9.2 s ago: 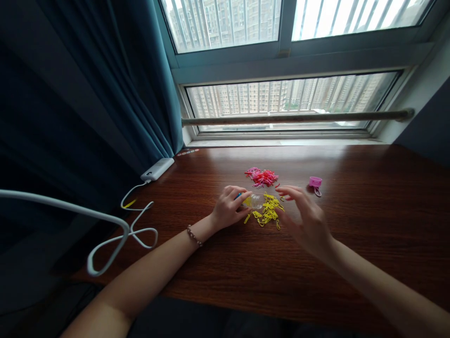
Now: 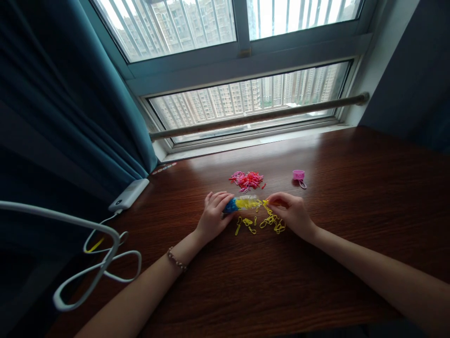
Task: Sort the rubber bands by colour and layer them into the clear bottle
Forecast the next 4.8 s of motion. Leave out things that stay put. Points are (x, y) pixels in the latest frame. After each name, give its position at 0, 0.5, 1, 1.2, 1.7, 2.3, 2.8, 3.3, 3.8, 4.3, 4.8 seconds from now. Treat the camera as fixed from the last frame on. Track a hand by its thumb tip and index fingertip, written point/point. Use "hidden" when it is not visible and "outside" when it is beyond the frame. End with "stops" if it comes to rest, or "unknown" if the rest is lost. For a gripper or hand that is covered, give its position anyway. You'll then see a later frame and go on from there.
clear plastic bottle: (241, 204) (244, 207) (245, 210) (245, 208) (246, 210) (256, 213) (290, 182) (300, 190) stops
bunch of yellow rubber bands: (269, 216) (266, 220) (265, 222) (264, 225) (264, 225) (264, 225) (264, 225) (282, 219) (289, 220) (263, 210) (266, 211)
left hand: (234, 211)/(235, 198) (236, 216)/(238, 200) (238, 219)/(240, 202) (238, 218)/(239, 201) (239, 220)/(240, 203) (250, 230)/(245, 203) (256, 242)/(245, 218) (277, 227)/(277, 211) (283, 232)/(293, 227) (265, 227)/(265, 202) (267, 215)/(268, 213)
right hand: (269, 206)/(268, 204) (268, 207)/(262, 208) (269, 209)/(265, 211) (271, 209)/(264, 203) (271, 209)/(264, 206) (259, 220)/(258, 199) (285, 189)/(288, 176) (296, 199)/(297, 184) stops

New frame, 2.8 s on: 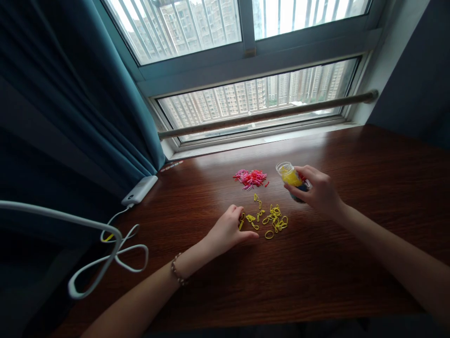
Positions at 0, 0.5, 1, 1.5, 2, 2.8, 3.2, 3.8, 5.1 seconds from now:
clear plastic bottle: (292, 179) (302, 187) (301, 189) (302, 185) (301, 188) (290, 206) (291, 203) (290, 205) (290, 194)
bunch of yellow rubber bands: (267, 220) (283, 214) (290, 214) (265, 205) (269, 206) (271, 201) (268, 194) (272, 196) (271, 205)
left hand: (258, 236)/(249, 213) (279, 222)/(280, 208) (285, 227)/(295, 223) (267, 222)/(268, 198) (270, 210)/(270, 209) (273, 207)/(270, 201) (273, 203)/(269, 192) (273, 203)/(269, 196) (283, 220)/(276, 186)
right hand: (288, 185)/(290, 173) (298, 196)/(299, 181) (299, 198)/(298, 181) (299, 196)/(299, 179) (298, 197)/(296, 180) (291, 213)/(280, 197) (289, 211)/(281, 194) (288, 213)/(279, 195) (289, 202)/(290, 187)

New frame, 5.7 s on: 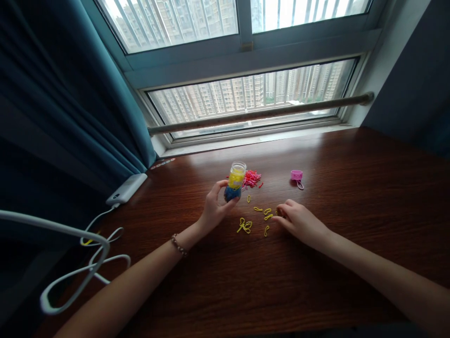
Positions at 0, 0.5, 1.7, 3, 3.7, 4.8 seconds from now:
clear plastic bottle: (235, 182) (226, 192) (229, 193) (240, 201) (240, 199) (226, 195)
bunch of yellow rubber bands: (259, 219) (237, 224) (254, 217) (245, 189) (244, 192) (221, 189)
left hand: (237, 199)/(232, 184) (226, 204)/(221, 190) (228, 205)/(224, 191) (234, 214)/(234, 198) (233, 214)/(233, 198) (229, 209)/(222, 198)
right hand: (274, 217)/(278, 218) (246, 215)/(241, 215) (262, 227)/(255, 223) (259, 192)/(257, 193) (262, 179)/(258, 181) (267, 216)/(263, 220)

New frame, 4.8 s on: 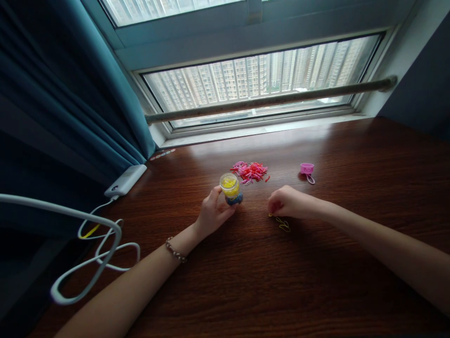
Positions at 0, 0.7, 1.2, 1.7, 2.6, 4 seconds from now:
clear plastic bottle: (231, 190) (237, 193) (249, 199) (248, 198) (244, 197) (249, 201)
bunch of yellow rubber bands: (229, 184) (241, 188) (260, 195) (258, 194) (253, 192) (259, 198)
left hand: (235, 205)/(228, 192) (236, 207)/(233, 190) (240, 212)/(241, 194) (240, 212)/(240, 195) (238, 211)/(238, 195) (240, 214)/(241, 196)
right hand: (277, 213)/(273, 217) (285, 217)/(280, 218) (270, 194)/(267, 191) (270, 191)/(261, 192) (285, 214)/(280, 217) (275, 199)/(266, 202)

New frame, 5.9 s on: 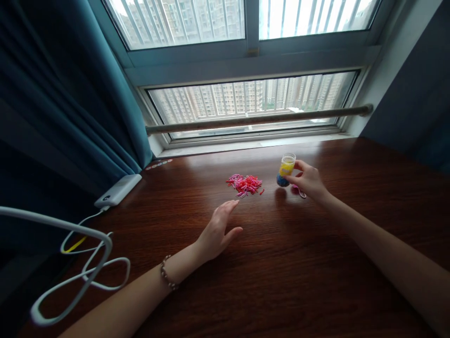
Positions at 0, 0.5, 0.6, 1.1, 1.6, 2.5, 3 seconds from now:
light pink rubber band: hidden hidden hidden hidden hidden (245, 196) (245, 230)
left hand: (240, 227)/(239, 203) (239, 227)/(241, 205) (240, 228)/(241, 205) (240, 227)/(241, 207) (231, 213)/(233, 204) (241, 198)/(241, 199) (239, 194)/(237, 197)

